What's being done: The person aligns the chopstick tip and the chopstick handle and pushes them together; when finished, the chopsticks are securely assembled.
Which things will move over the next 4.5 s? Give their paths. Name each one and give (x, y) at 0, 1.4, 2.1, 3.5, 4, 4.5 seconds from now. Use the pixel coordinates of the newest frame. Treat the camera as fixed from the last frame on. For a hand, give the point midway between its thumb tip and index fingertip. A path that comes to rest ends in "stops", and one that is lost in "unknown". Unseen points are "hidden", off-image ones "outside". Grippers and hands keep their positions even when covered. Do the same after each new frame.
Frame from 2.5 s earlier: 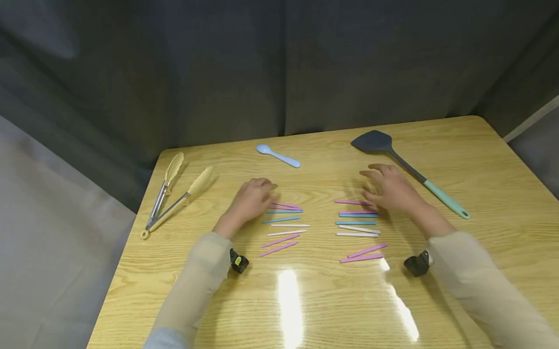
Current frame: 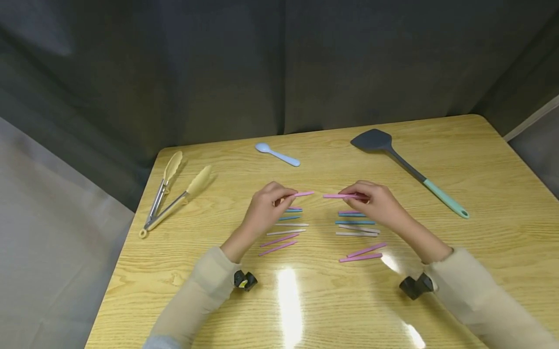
pink chopstick tip: (299, 195) (309, 203) (309, 205) (293, 204) (237, 216) (231, 236)
pink chopstick handle: (344, 196) (343, 201) (341, 204) (325, 192) (245, 193) (237, 209)
left hand: (304, 196) (311, 205) (311, 206) (293, 208) (247, 220) (240, 232)
right hand: (349, 198) (347, 204) (345, 207) (355, 181) (376, 192) (377, 193)

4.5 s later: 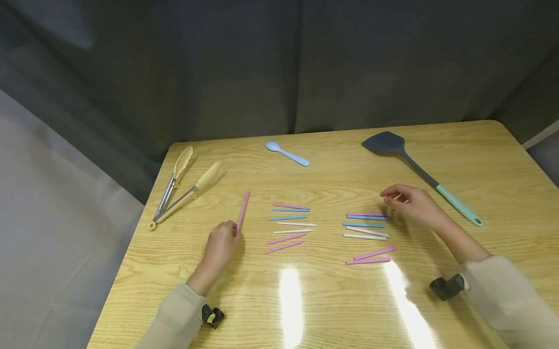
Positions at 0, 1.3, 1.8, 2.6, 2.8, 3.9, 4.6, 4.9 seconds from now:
pink chopstick tip: (292, 207) (292, 207) (302, 207) (302, 203) (303, 199) (305, 186) (310, 184) (314, 187)
pink chopstick handle: (366, 214) (366, 214) (364, 213) (366, 207) (367, 203) (364, 191) (360, 190) (357, 190)
left hand: (247, 229) (303, 206) (306, 205) (307, 202) (309, 200) (308, 186) (313, 187) (317, 189)
right hand: (388, 196) (376, 210) (373, 212) (373, 208) (372, 205) (366, 192) (362, 193) (361, 193)

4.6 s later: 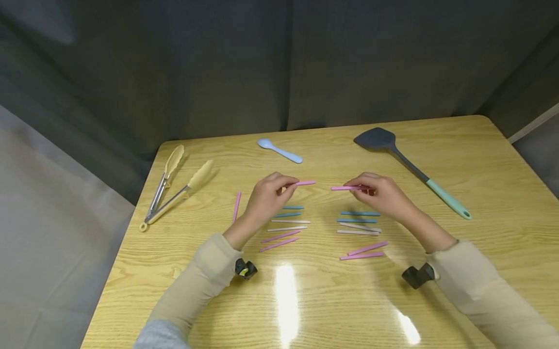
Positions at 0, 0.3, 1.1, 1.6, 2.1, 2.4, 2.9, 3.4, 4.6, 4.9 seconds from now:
pink chopstick tip: (301, 183) (306, 186) (309, 189) (311, 192) (312, 192) (312, 192) (318, 188) (311, 192) (222, 230) (221, 243)
pink chopstick handle: (350, 188) (348, 188) (344, 189) (345, 190) (344, 190) (344, 190) (348, 186) (345, 191) (228, 207) (231, 211)
left hand: (305, 185) (309, 187) (312, 190) (314, 193) (316, 194) (316, 192) (323, 189) (316, 193) (232, 226) (235, 229)
right hand: (354, 189) (353, 189) (347, 191) (347, 192) (346, 193) (346, 192) (349, 188) (351, 187) (369, 206) (368, 207)

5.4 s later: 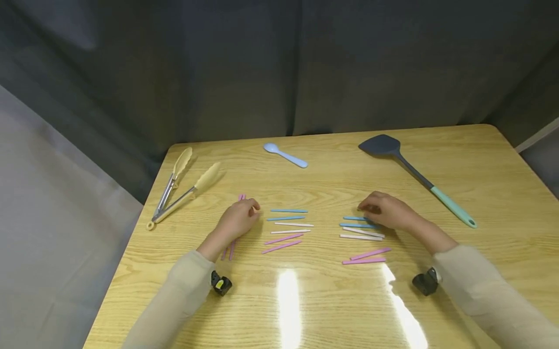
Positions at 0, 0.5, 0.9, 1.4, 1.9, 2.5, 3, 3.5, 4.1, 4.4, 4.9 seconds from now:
blue chopstick tip: (288, 210) (288, 210) (294, 210) (299, 204) (304, 194) (307, 187) (312, 189) (316, 188) (320, 189) stops
blue chopstick handle: (359, 218) (359, 218) (356, 218) (362, 208) (364, 201) (362, 196) (362, 190) (357, 188) stops
left hand: (268, 212) (302, 210) (301, 208) (303, 204) (310, 195) (312, 188) (317, 191) (319, 190) (322, 190) stops
right hand: (368, 212) (366, 217) (365, 219) (368, 211) (368, 202) (362, 196) (363, 193) (359, 191) stops

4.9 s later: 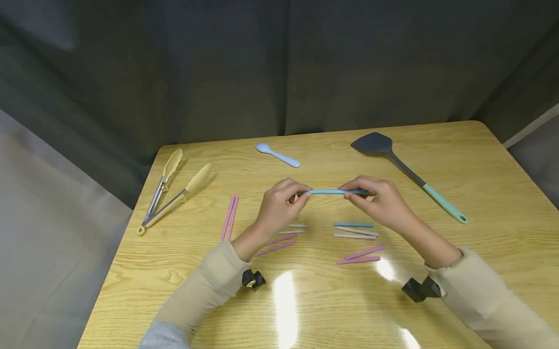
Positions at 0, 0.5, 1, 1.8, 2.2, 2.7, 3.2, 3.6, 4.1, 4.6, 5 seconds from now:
blue chopstick tip: (314, 192) (313, 193) (312, 193) (263, 196) (215, 217) (211, 237) (214, 236) (216, 235) stops
blue chopstick handle: (347, 192) (344, 193) (348, 192) (285, 180) (226, 195) (221, 215) stops
left hand: (318, 193) (318, 195) (316, 195) (268, 202) (226, 220) (222, 235) (231, 230) (260, 214) (292, 215) (297, 215) (297, 214)
right hand: (350, 194) (347, 196) (348, 194) (353, 200) (361, 215) (361, 216) (359, 217) (358, 218) (358, 221) stops

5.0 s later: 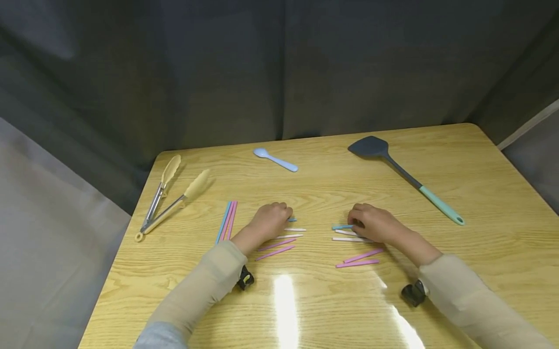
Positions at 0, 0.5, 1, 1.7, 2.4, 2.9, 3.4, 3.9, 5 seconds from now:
blue chopstick tip: (291, 219) (290, 209) (292, 204) (282, 194) (288, 193) (295, 194) (301, 193) (304, 196) (308, 197)
blue chopstick handle: (347, 227) (351, 213) (347, 202) (345, 192) (345, 191) (344, 193) (345, 191) (345, 193) (346, 195)
left hand: (296, 217) (296, 211) (301, 205) (296, 194) (301, 191) (305, 193) (308, 194) (311, 197) (312, 200)
right hand: (357, 227) (362, 216) (355, 203) (352, 193) (351, 192) (349, 193) (349, 193) (348, 195) (348, 198)

